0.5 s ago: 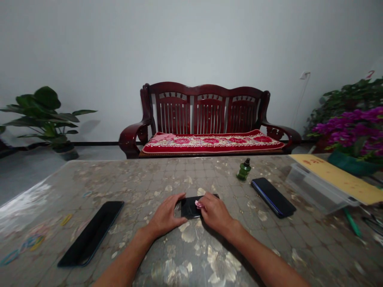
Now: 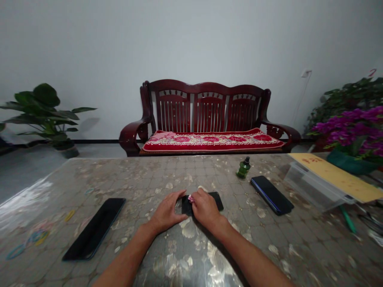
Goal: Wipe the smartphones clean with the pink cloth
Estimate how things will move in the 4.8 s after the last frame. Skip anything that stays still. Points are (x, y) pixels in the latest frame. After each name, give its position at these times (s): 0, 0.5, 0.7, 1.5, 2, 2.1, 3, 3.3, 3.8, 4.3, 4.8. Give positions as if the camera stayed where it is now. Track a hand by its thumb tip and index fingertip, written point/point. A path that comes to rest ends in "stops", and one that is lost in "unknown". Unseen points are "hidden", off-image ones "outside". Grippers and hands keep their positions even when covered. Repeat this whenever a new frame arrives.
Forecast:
silver-pink smartphone: (202, 203) (202, 203) (201, 204) (200, 204) (200, 203) (199, 203) (201, 203) (202, 199) (200, 192) (201, 186) (199, 199)
small pink cloth: (191, 199) (193, 201) (202, 203) (203, 201) (207, 193) (202, 195) (211, 194) (212, 186) (214, 178) (216, 174) (212, 192)
left hand: (183, 216)/(185, 192) (184, 216)/(186, 191) (184, 216)/(186, 191) (184, 216)/(186, 190) (183, 216)/(185, 190) (184, 216)/(185, 190) (188, 215)/(190, 198) (187, 208)/(191, 198) (186, 190)/(188, 193) (189, 189)/(187, 190) (192, 179)/(194, 179)
right hand: (196, 202)/(192, 202) (199, 203)/(195, 203) (206, 205)/(202, 207) (207, 204)/(203, 205) (209, 194)/(206, 196) (205, 195)/(202, 196) (210, 194)/(209, 198) (212, 186)/(211, 188) (214, 177)/(212, 177) (216, 174)/(215, 174) (212, 191)/(211, 193)

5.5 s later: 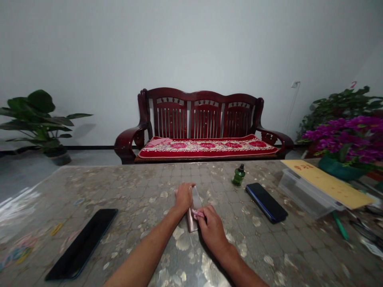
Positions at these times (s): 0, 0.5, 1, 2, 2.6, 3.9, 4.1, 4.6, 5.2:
small pink cloth: (198, 214) (200, 213) (192, 213) (192, 196) (194, 198) (185, 206) (185, 203) (193, 195) (193, 195)
left hand: (190, 187)/(194, 185) (191, 189)/(195, 184) (191, 242)/(194, 216) (191, 235)/(196, 220) stops
right hand: (200, 214)/(196, 217) (200, 212)/(198, 214) (198, 211)/(194, 215) (195, 195)/(193, 199) (198, 194)/(195, 198) (186, 203)/(186, 207) (188, 201)/(187, 206) (195, 192)/(193, 197) (196, 193)/(193, 197)

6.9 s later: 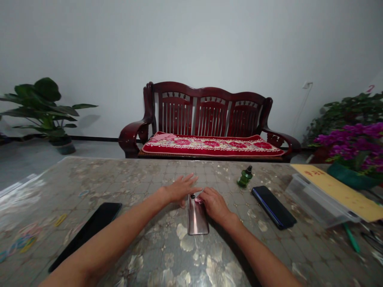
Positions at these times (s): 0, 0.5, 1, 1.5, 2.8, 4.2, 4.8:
small pink cloth: (199, 200) (198, 217) (198, 224) (205, 223) (203, 206) (195, 205) (209, 195)
left hand: (181, 207)/(201, 190) (188, 205)/(205, 197) (188, 206)/(204, 196) (186, 206)/(197, 192) (187, 228)/(189, 216) (189, 233)/(190, 219) (187, 229)/(192, 216)
right hand: (201, 199)/(199, 202) (200, 214)/(198, 217) (200, 219)/(197, 224) (208, 218)/(205, 225) (207, 205)/(203, 207) (202, 202)/(196, 206) (213, 197)/(209, 200)

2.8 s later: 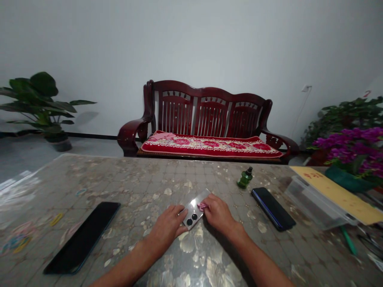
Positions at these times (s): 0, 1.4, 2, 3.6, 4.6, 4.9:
small pink cloth: (203, 206) (195, 205) (209, 195) (217, 193) (190, 199) (199, 190)
right hand: (207, 205)/(203, 208) (202, 203)/(196, 206) (213, 198)/(208, 201) (216, 197)/(215, 197) (191, 199)/(188, 201) (202, 190)/(198, 193)

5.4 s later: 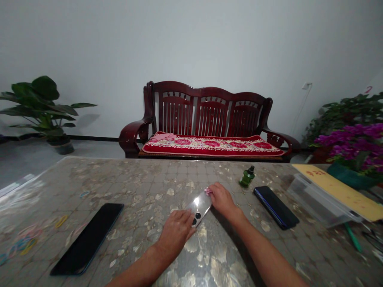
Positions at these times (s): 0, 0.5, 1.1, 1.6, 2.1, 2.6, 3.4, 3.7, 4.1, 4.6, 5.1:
silver-pink smartphone: (199, 207) (199, 205) (201, 197) (201, 198) (200, 201) (199, 204) (199, 209) stops
small pink cloth: (209, 191) (208, 191) (204, 195) (207, 200) (212, 201) (215, 208) (213, 206) (216, 205) (217, 205) (211, 197) (194, 204)
left hand: (192, 231)/(195, 219) (195, 227)/(195, 218) (206, 215)/(204, 216) (196, 191)/(203, 189) (190, 197)/(202, 186) (185, 210)/(191, 194) (193, 222)/(192, 204) (190, 225)/(193, 207) (189, 226)/(193, 209) (190, 226)/(194, 214) (191, 226)/(195, 218)
right hand: (212, 194)/(207, 196) (212, 192)/(208, 195) (207, 194)/(203, 196) (209, 200)/(205, 203) (216, 201)/(211, 204) (217, 208)/(215, 209) (219, 207)/(213, 208) (220, 203)/(216, 205) (221, 204)/(217, 206) (214, 196)/(210, 200) (198, 203)/(196, 206)

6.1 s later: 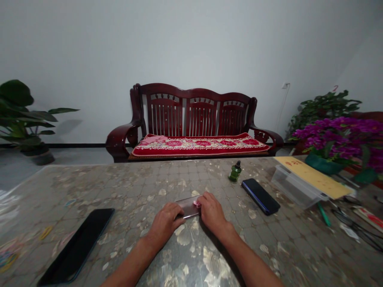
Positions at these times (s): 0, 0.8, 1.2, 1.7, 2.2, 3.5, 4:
silver-pink smartphone: (190, 207) (191, 207) (191, 207) (191, 207) (192, 207) (195, 201) (196, 198)
small pink cloth: (197, 203) (200, 206) (206, 202) (205, 203) (202, 205) (206, 201) (207, 197)
left hand: (182, 219)/(182, 218) (182, 219)/(182, 216) (183, 220)/(184, 208) (184, 220)/(185, 204) (185, 221)/(187, 204) (189, 213)/(188, 206) (188, 209)/(187, 205)
right hand: (203, 204)/(197, 207) (206, 207)/(201, 209) (211, 203)/(206, 205) (211, 203)/(206, 205) (207, 207)/(202, 209) (208, 203)/(203, 203) (211, 200)/(205, 199)

